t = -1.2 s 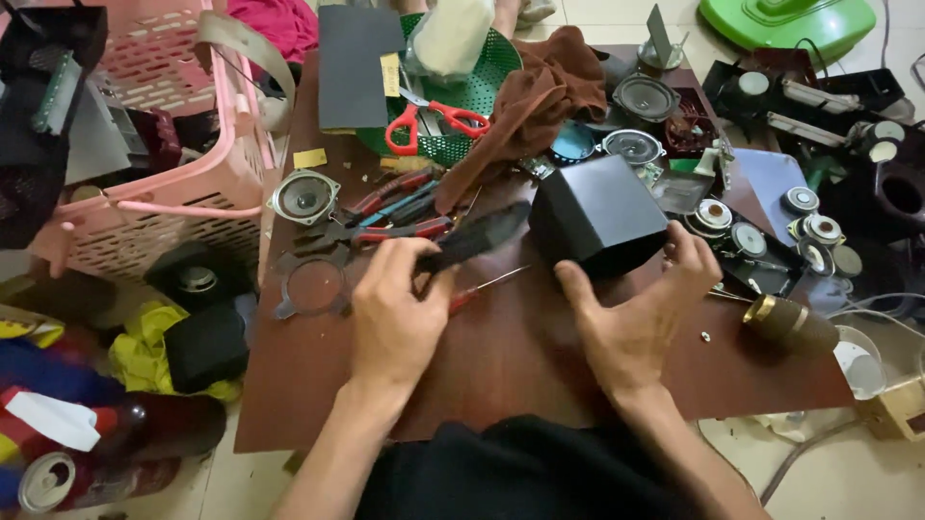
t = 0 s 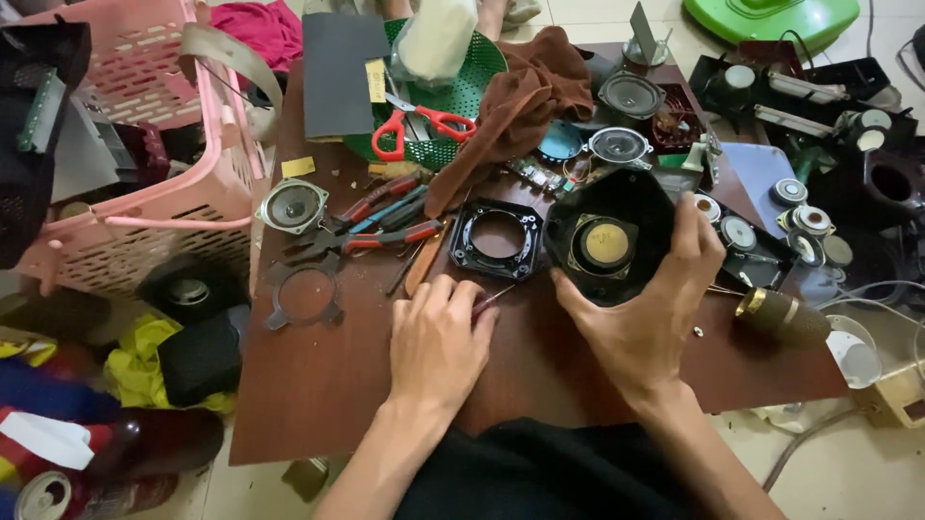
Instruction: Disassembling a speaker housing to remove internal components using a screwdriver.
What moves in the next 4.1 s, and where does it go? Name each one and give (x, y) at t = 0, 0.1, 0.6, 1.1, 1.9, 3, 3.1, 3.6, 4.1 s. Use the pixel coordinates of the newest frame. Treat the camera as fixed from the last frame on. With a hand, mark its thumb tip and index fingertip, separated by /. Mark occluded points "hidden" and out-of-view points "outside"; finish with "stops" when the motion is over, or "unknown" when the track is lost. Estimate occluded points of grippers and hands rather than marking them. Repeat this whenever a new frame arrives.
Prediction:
black speaker housing box: (608, 238) (607, 240) (604, 240) (612, 240) (612, 240) (603, 219) (605, 218) (596, 236) (596, 236)
right hand: (565, 271)/(689, 199) (561, 272)/(683, 201) (556, 275)/(668, 202) (564, 287)/(713, 213) (565, 298)/(666, 240) (566, 280)/(664, 197) (568, 279)/(666, 197) (694, 249)/(687, 193) (728, 249)/(749, 224)

